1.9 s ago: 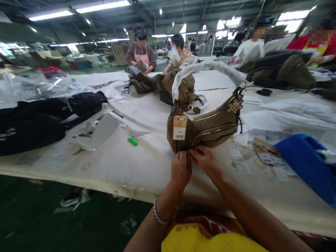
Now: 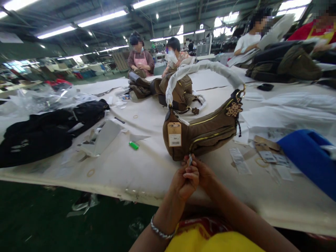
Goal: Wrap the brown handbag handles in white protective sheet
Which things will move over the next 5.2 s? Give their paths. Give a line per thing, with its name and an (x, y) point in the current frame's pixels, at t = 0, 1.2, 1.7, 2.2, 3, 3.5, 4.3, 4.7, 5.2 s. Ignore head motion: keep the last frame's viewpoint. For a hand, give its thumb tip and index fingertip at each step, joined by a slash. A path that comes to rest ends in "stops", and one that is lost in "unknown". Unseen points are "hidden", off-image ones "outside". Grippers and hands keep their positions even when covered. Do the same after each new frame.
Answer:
brown handbag with charm: (201, 133) (189, 136) hidden hidden (183, 138) (180, 151) (166, 115) (185, 122) (206, 124)
left hand: (192, 162)/(192, 160) (199, 183)/(200, 183) unknown

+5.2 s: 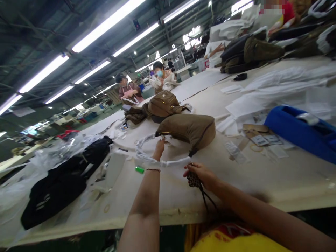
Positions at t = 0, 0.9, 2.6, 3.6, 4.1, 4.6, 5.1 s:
brown handbag with charm: (190, 130) (187, 132) (182, 132) (187, 133) stops
white protective sheet: hidden hidden (257, 95) (212, 178) (200, 194) (197, 196) (203, 196)
right hand: (187, 165)/(186, 168) (191, 178)/(190, 175) (254, 102)/(252, 100) (217, 171)/(218, 165) (197, 186)/(192, 180) (195, 173)/(189, 178) (192, 174)/(188, 174)

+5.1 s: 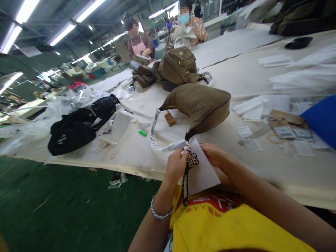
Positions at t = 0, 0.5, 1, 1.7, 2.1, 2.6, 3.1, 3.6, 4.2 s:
white protective sheet: (200, 169) (200, 174) (197, 175) (195, 172) (192, 169) (191, 170) (189, 169) (184, 161) (182, 166)
left hand: (186, 151)/(188, 151) (189, 155)/(188, 153) (191, 160)/(183, 152) (185, 166)/(186, 157) (174, 159)/(166, 156) (181, 158)/(183, 159) (186, 154)/(187, 158) (184, 159)/(188, 154) (180, 159)/(182, 153)
right hand: (194, 148)/(190, 148) (186, 146)/(185, 152) (183, 150)/(184, 152) (183, 151)/(183, 151) (182, 150)/(182, 149) (181, 149)/(183, 150) (182, 147)/(184, 152) (181, 147)/(182, 151) (181, 148)/(186, 152)

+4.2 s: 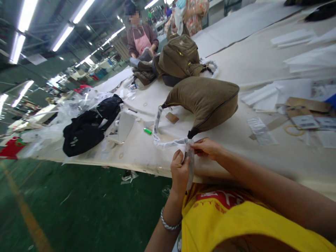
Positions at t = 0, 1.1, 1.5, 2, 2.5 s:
white protective sheet: (190, 165) (202, 174) (201, 173) (204, 174) (204, 178)
left hand: (187, 157)/(189, 151) (191, 163)/(190, 153) (190, 160)/(192, 153) (193, 161)/(190, 151) (195, 163)/(195, 154)
right hand: (188, 146)/(192, 149) (191, 151)/(197, 157) (193, 152)/(200, 158) stops

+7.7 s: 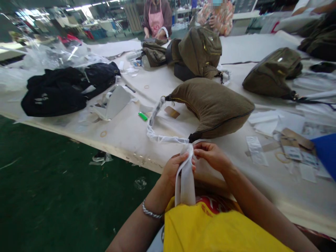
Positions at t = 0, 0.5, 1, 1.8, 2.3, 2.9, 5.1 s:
white protective sheet: (186, 176) (187, 180) (187, 179) (185, 156) (193, 162) (193, 167) hidden
left hand: (189, 154)/(193, 157) (192, 155)/(197, 162) unknown
right hand: (194, 152)/(193, 149) (192, 155)/(191, 150) (190, 153)/(192, 155) (191, 146)/(191, 142) (202, 174)/(197, 161) (199, 186)/(190, 175) outside

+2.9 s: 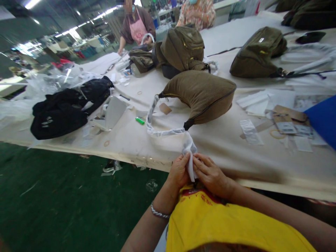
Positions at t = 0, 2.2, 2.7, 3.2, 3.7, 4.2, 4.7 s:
piece of clear tape: hidden outside (201, 155) (193, 150) (195, 149) hidden hidden
right hand: (198, 173)/(189, 165) outside (205, 155)/(207, 160) (195, 150)/(201, 154) (195, 150)/(194, 146) (193, 145)/(190, 139) (204, 175)/(203, 162)

